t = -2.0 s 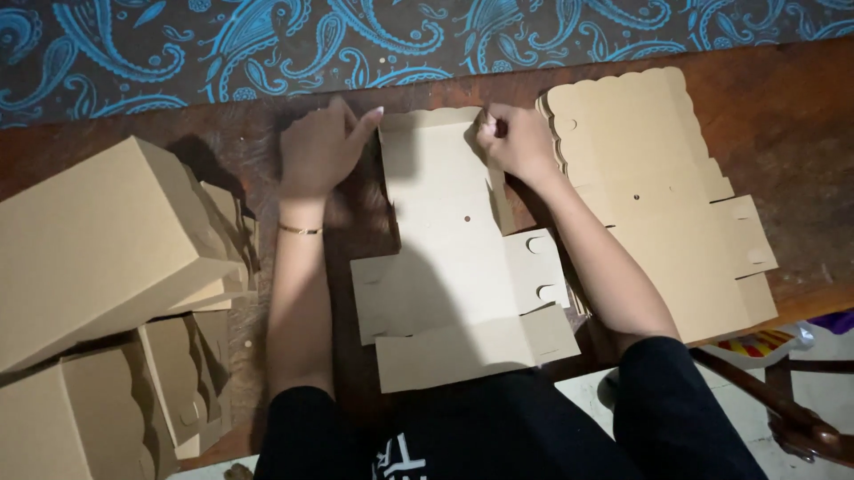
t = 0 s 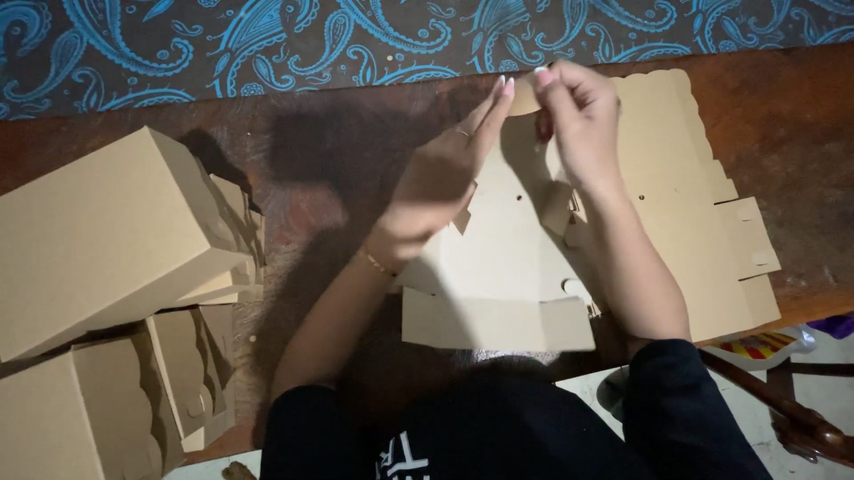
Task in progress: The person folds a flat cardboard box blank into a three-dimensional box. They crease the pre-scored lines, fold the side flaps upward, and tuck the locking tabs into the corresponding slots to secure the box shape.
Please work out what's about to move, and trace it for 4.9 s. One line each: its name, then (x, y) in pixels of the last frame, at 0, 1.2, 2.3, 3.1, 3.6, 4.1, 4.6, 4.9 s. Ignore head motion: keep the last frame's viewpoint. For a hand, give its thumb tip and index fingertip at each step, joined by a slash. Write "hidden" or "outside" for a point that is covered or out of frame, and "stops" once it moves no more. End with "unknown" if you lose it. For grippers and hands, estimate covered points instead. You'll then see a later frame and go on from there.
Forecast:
cardboard box blank with scalloped lid: (504, 233) (509, 254) (484, 258) (459, 230) (450, 241) (438, 224) (424, 214) (426, 212)
left hand: (470, 156)/(510, 90) (480, 126)/(463, 143) (472, 127)/(449, 149) (413, 105)/(360, 98) (493, 166)/(467, 178) (482, 179)/(471, 183) (484, 210)/(476, 191) (486, 214)/(479, 193)
right hand: (538, 71)/(550, 121) (504, 120)/(503, 148) (472, 127)/(472, 135) (499, 135)/(514, 143) (493, 222)/(505, 186) (516, 186)/(517, 193) (498, 194)/(499, 203) (505, 191)/(501, 201)

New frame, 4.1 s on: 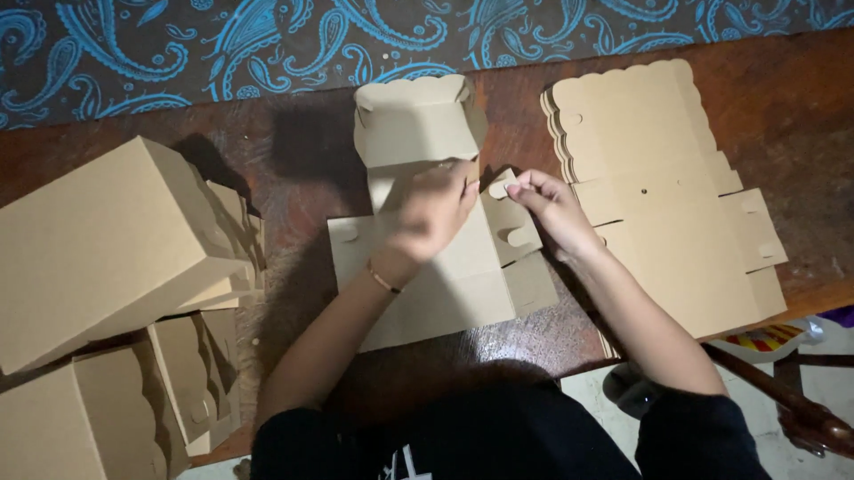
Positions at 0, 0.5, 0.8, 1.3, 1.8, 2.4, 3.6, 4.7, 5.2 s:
cardboard box blank with scalloped lid: (434, 227) (419, 217) (421, 215) (417, 211) (414, 213) (412, 223) (439, 221) (477, 236) (472, 231)
left hand: (476, 181)/(466, 185) (480, 211)/(471, 192) (482, 215)/(474, 194) (476, 231)/(477, 199) (465, 235)/(471, 209) (461, 246)/(474, 215) (434, 257)/(415, 231) (401, 284)/(394, 285) (400, 281)/(393, 292)
right hand: (512, 187)/(513, 193) (493, 196)/(494, 205) (500, 192)/(496, 203) (503, 203)/(498, 212) (493, 210)/(489, 222) (486, 222)/(492, 232) (495, 221)/(509, 211) (409, 275)/(424, 275) (431, 264)/(442, 258)

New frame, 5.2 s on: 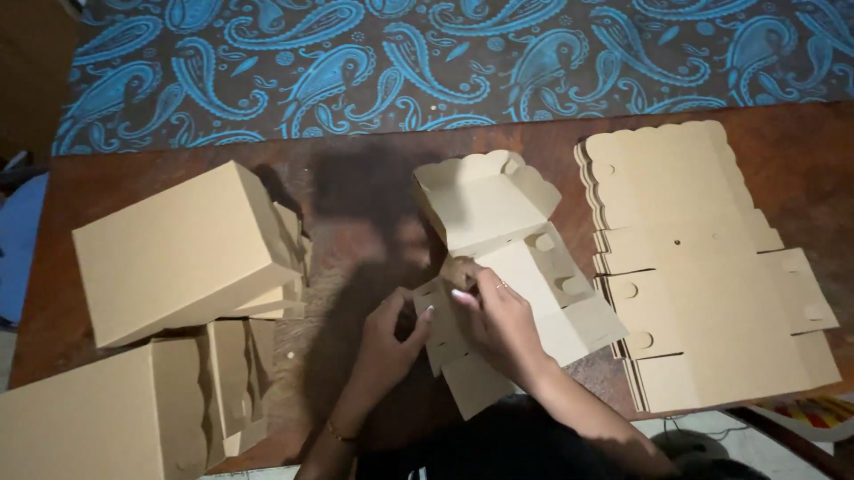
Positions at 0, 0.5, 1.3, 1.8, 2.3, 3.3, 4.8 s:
cardboard box blank with scalloped lid: (500, 267) (503, 276) (497, 281) (495, 281) (502, 275) (493, 272) (483, 277)
left hand: (430, 307)/(422, 318) (435, 303)/(432, 321) (420, 316)/(437, 324) (426, 316)/(438, 327) (433, 314)/(444, 322) (438, 316)/(433, 332) (433, 318)/(438, 317)
right hand: (460, 294)/(470, 290) (461, 310)/(476, 317) (463, 292)/(460, 321) (455, 300)/(461, 320) (461, 294)/(459, 314) (451, 302)/(460, 321) (438, 309)/(432, 314)

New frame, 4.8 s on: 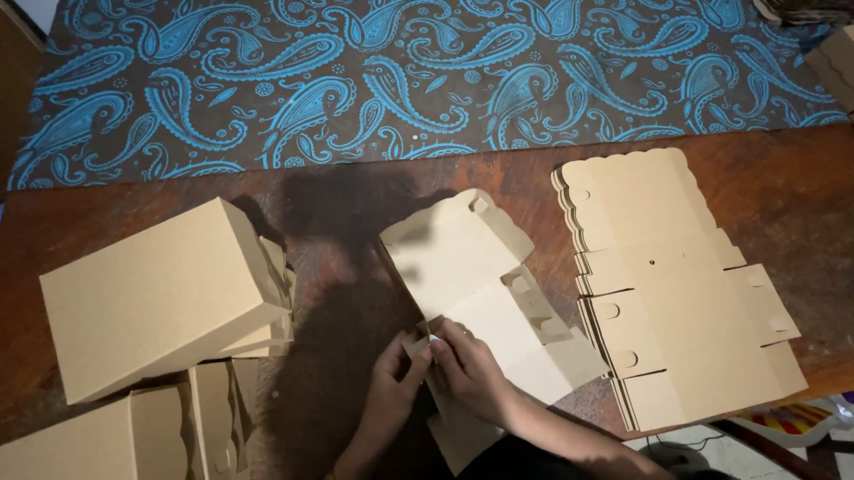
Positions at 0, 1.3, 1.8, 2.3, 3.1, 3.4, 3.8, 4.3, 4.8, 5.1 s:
cardboard box blank with scalloped lid: (478, 304) (461, 315) (456, 315) (456, 316) (450, 306) (441, 298) (443, 285) (448, 278) (439, 278) (427, 272)
left hand: (429, 348)/(434, 347) (418, 338)/(401, 365) (407, 338)/(390, 366) (409, 336)/(392, 364) (538, 435)/(485, 415) (523, 405)/(489, 376) (524, 410)/(495, 386) (500, 370)/(489, 379) (485, 349)/(475, 367) (510, 357)/(481, 351)
right hand: (435, 340)/(429, 344) (498, 339)/(493, 337) outside unknown

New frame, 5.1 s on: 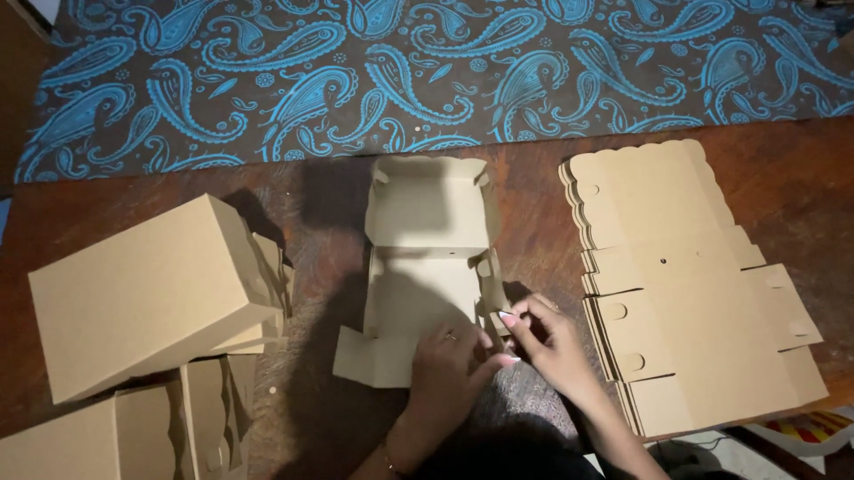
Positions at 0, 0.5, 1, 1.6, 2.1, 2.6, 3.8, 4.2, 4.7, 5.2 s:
left hand: (511, 360)/(482, 352) (481, 335)/(469, 353) (464, 330)/(464, 340) (459, 328)/(462, 349) (461, 326)/(465, 348) (470, 334)/(471, 332) (469, 340)/(465, 344) (473, 342)/(465, 346) (472, 343)/(465, 345) (464, 344)/(456, 356)
right hand: (506, 320)/(507, 327) (503, 339)/(504, 350) (487, 349)/(489, 363) (487, 349)/(498, 367) (482, 343)/(493, 361) (497, 336)/(505, 352) (496, 344)/(505, 360) (495, 350)/(505, 359) (495, 352)/(511, 362) (492, 353)/(499, 361)

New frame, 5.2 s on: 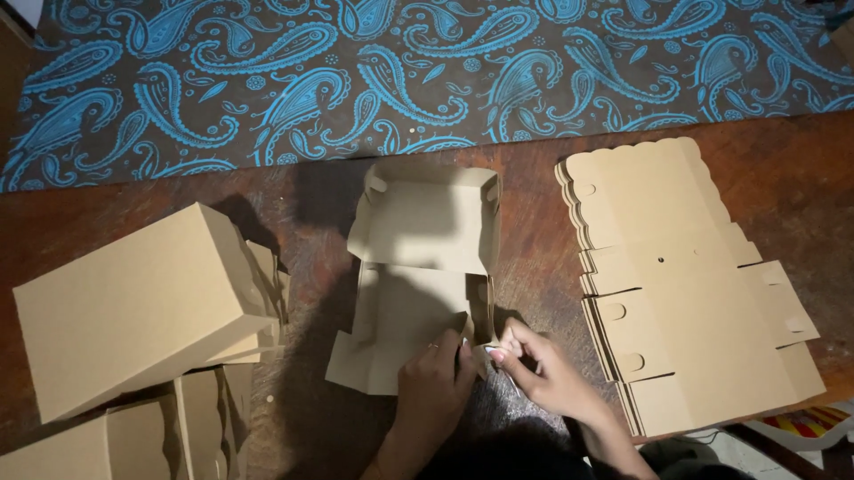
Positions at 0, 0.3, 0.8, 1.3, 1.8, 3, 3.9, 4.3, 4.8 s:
cardboard box blank with scalloped lid: (420, 280) (416, 280) (434, 275) (425, 284) (423, 282) (418, 286) (452, 278) (435, 278) (452, 266)
left hand: (465, 349)/(457, 361) (469, 345)/(460, 351) (482, 353)/(480, 349) (484, 351)/(476, 354) (472, 356)/(467, 349) (480, 358)/(475, 338) (448, 379)/(436, 332) (425, 358)/(404, 317) (420, 355)/(400, 336)
right hand: (493, 358)/(501, 365) (488, 357)/(502, 364) (497, 331)/(511, 347) (491, 348)/(499, 359) (498, 345)/(502, 360) (487, 341)/(505, 363) (451, 401)/(461, 394) (472, 408)/(473, 409) (470, 382)/(463, 372)

